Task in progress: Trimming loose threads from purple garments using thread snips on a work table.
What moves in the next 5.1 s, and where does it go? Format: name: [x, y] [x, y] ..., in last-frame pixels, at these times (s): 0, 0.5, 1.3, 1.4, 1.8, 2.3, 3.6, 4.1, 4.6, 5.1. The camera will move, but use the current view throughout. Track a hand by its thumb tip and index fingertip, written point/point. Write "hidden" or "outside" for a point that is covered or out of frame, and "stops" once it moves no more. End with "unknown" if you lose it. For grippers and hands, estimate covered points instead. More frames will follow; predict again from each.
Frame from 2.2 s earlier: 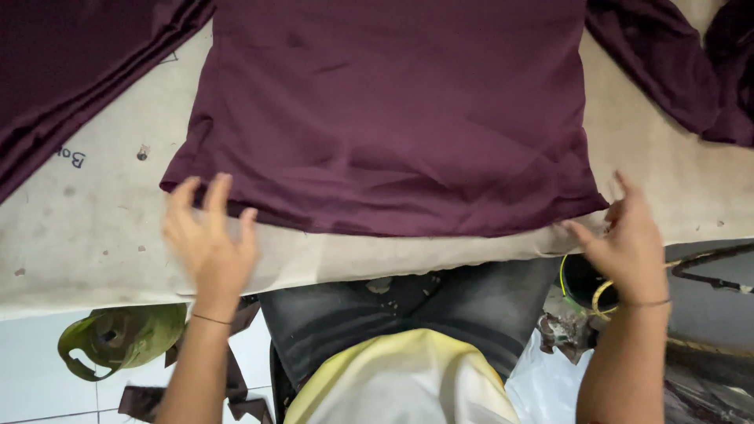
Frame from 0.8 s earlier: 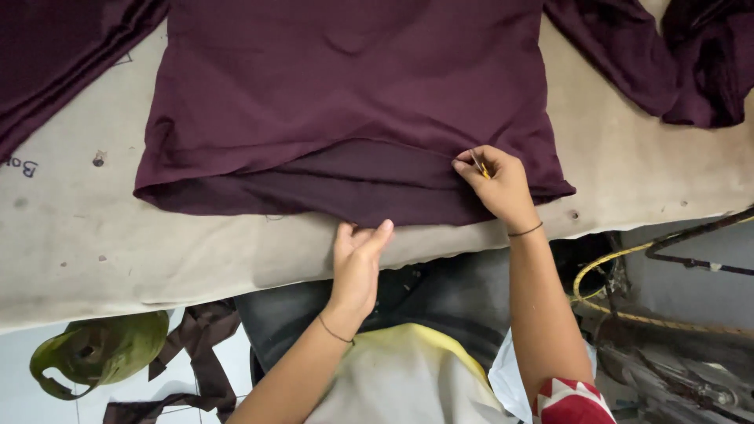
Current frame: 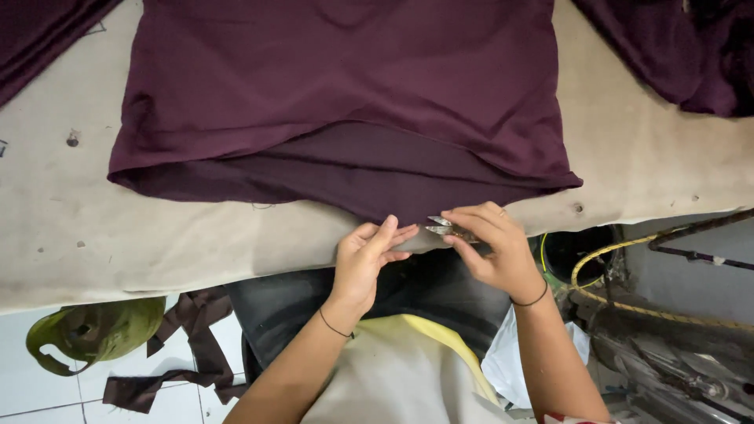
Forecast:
purple long-sleeved satin top: [344, 101] [347, 99] [343, 101] [342, 102] [340, 102] [338, 104] [330, 113] [330, 111] [330, 108] [339, 113]
yellow-handled thread snips: [454, 230] [438, 227] [436, 231] [436, 230] [429, 232] [428, 232] [385, 235] [383, 235] [397, 246] [442, 240]
left hand: [393, 217]/[398, 237] [391, 215]/[404, 235] [388, 220]/[406, 233] [387, 223]/[405, 235] [388, 225]/[407, 234] [387, 224]/[405, 231] [340, 231]/[360, 234] [340, 230]/[362, 231] [340, 226]/[351, 228] [254, 222]/[272, 235]
right hand: [443, 236]/[443, 216] [432, 229]/[428, 216] [429, 233]/[424, 220] [429, 234]/[426, 217] [423, 235]/[418, 220] [417, 240]/[416, 217] [372, 238]/[371, 219] [371, 237]/[370, 224] [384, 237]/[372, 230] [413, 236]/[413, 233]

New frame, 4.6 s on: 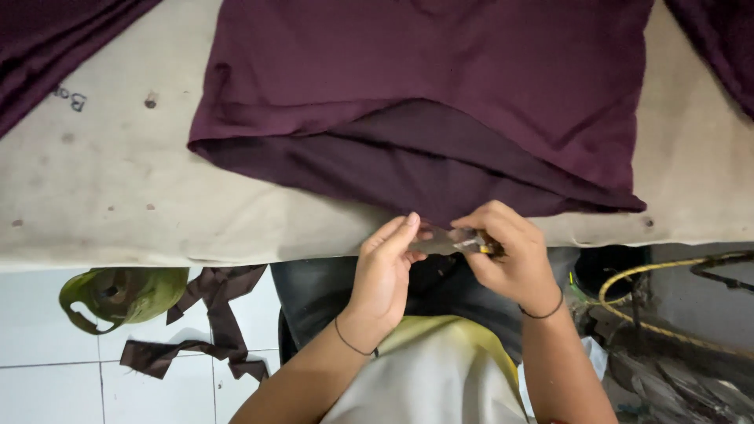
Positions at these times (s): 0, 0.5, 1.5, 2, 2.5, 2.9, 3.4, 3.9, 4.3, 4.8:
purple long-sleeved satin top: [426, 97] [436, 103] [436, 107] stops
yellow-handled thread snips: [477, 244] [521, 243] [503, 265] [463, 241] [435, 234] [438, 233] [427, 230] [427, 229] [424, 231] [435, 239]
left hand: [416, 218]/[424, 221] [334, 205]/[349, 219] [407, 202]/[402, 207] [392, 224]/[397, 222] [383, 227]/[388, 224] [379, 226]/[393, 229] [377, 230]/[391, 228] [376, 232]/[392, 232] [378, 232]/[392, 233] [344, 218]/[353, 214]
right hand: [462, 234]/[454, 225] [488, 235]/[490, 232] [486, 248]/[477, 250] [445, 248]/[451, 218] [418, 236]/[422, 219] [418, 238]/[422, 219] [408, 237]/[410, 216] [410, 234]/[411, 219] [405, 238]/[411, 221] [419, 228]/[410, 226]

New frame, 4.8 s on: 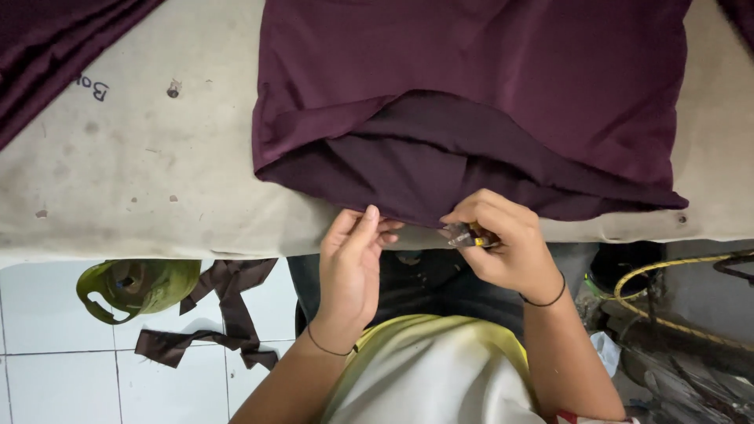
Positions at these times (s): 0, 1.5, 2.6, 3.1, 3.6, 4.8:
purple long-sleeved satin top: [469, 101] [467, 96] [486, 88] [482, 91] [486, 94] [486, 96]
yellow-handled thread snips: [470, 236] [438, 225] [428, 219] [426, 224] [434, 222] [428, 225]
left hand: [372, 212]/[380, 209] [371, 222]/[387, 215] [374, 222]/[394, 229] [372, 223]/[396, 226] [371, 226]/[383, 231] [366, 228]/[386, 229]
right hand: [453, 223]/[444, 221] [409, 247]/[413, 209] [406, 231]/[421, 211] [404, 229]/[416, 221] [412, 231]/[422, 215] [402, 237]/[415, 217]

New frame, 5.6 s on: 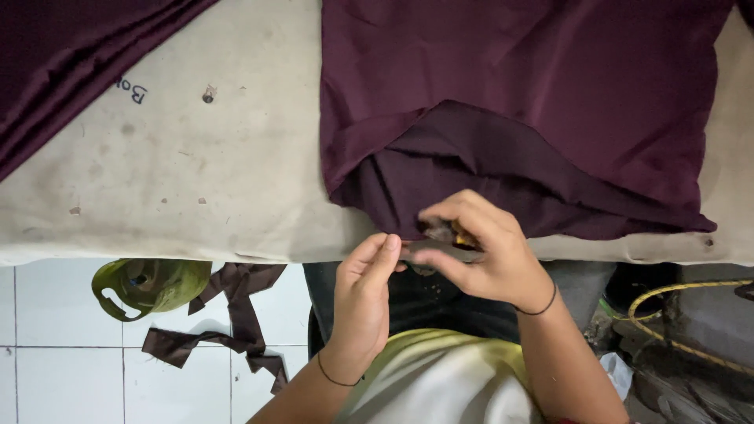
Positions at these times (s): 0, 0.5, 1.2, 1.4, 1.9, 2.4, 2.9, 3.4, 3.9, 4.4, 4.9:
purple long-sleeved satin top: [516, 112] [519, 110] [529, 112] [531, 108] [537, 103] [539, 99] [548, 92] [569, 97] [589, 98] [583, 104] [590, 107]
yellow-handled thread snips: [454, 233] [461, 231] [455, 242] [457, 237] [470, 257] [520, 264] [518, 267] [535, 272] [473, 272] [525, 242] [498, 270]
left hand: [394, 238]/[408, 252] [370, 230]/[380, 240] [379, 237]/[389, 244] [381, 235]/[388, 241] [381, 208]/[334, 182] [305, 196]/[321, 186] [332, 216]/[345, 226] [353, 233]/[373, 233] [421, 252]/[405, 231] [398, 255]/[384, 240] [409, 264]/[397, 248]
right hand: [413, 259]/[424, 219] [446, 238]/[437, 195] [437, 248]/[435, 226] [434, 257]/[438, 223] [453, 247]/[442, 245] [496, 247]/[491, 249] [501, 257]/[493, 257] [489, 250]/[497, 247] [459, 263]/[458, 263] [530, 259]/[500, 187] [475, 278]/[495, 248]

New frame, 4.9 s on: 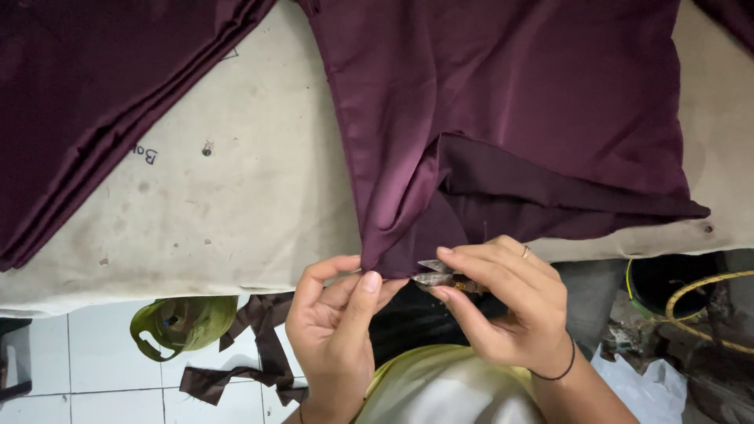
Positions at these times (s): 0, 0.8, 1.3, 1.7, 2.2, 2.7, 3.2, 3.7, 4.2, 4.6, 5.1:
purple long-sleeved satin top: [514, 120] [511, 116] [512, 117] [511, 116] [525, 121] [520, 121] [519, 125] [520, 124] [514, 121] [499, 112] [481, 106]
yellow-handled thread snips: [450, 277] [439, 275] [426, 280] [479, 284] [484, 274] [493, 251] [460, 279] [456, 279] [451, 254] [434, 224] [442, 215]
left hand: [373, 278]/[363, 265] [377, 280]/[369, 268] [377, 282]/[369, 268] [374, 278]/[364, 265] [421, 277]/[436, 263] [402, 256]/[406, 268] [410, 264]/[414, 275] [409, 269]/[413, 277] [378, 303]/[394, 283] [365, 285]/[343, 270] [327, 273]/[341, 267]
right hand: [432, 286]/[444, 256] [426, 284]/[428, 258] [427, 282]/[425, 270] [423, 311]/[450, 255] [434, 279]/[438, 278] [506, 261]/[472, 199] [449, 287]/[463, 265] [452, 284]/[458, 271] [448, 259]/[419, 211] [412, 223]/[429, 232] [395, 278]/[425, 201]

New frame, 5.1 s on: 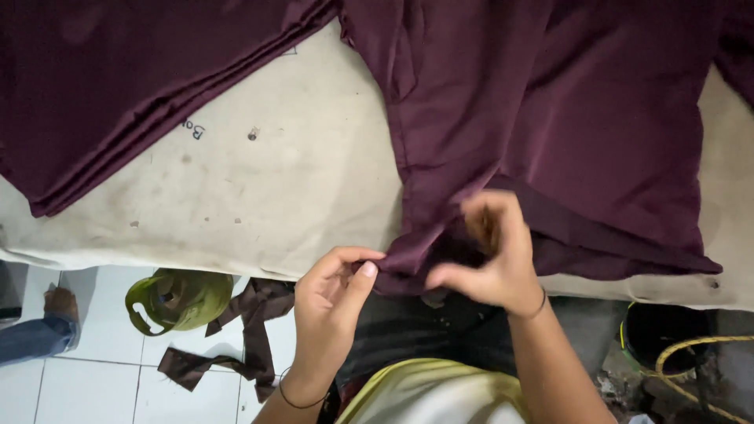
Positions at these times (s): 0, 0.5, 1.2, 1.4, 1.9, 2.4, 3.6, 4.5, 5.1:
purple long-sleeved satin top: [544, 135] [556, 134] [551, 131] [556, 133] [554, 130] [561, 139] [599, 137] stops
yellow-handled thread snips: [485, 230] [488, 215] [621, 202] [616, 206] [625, 209] [636, 255] [585, 275] [568, 268] [590, 280]
left hand: [370, 265]/[383, 262] [347, 254]/[355, 253] [322, 231]/[330, 240] [323, 226]/[328, 239] [356, 232]/[355, 237] [318, 217]/[318, 215] [479, 251]/[454, 255] [485, 257]/[454, 262] [465, 253]/[451, 265]
right hand: [430, 281]/[470, 214] [482, 212]/[477, 183] [574, 212]/[581, 207] [567, 215]/[575, 216] [579, 212]/[589, 211] [579, 242]/[592, 241] [567, 276]/[593, 242] [590, 263]/[577, 255] [586, 279]/[596, 261]

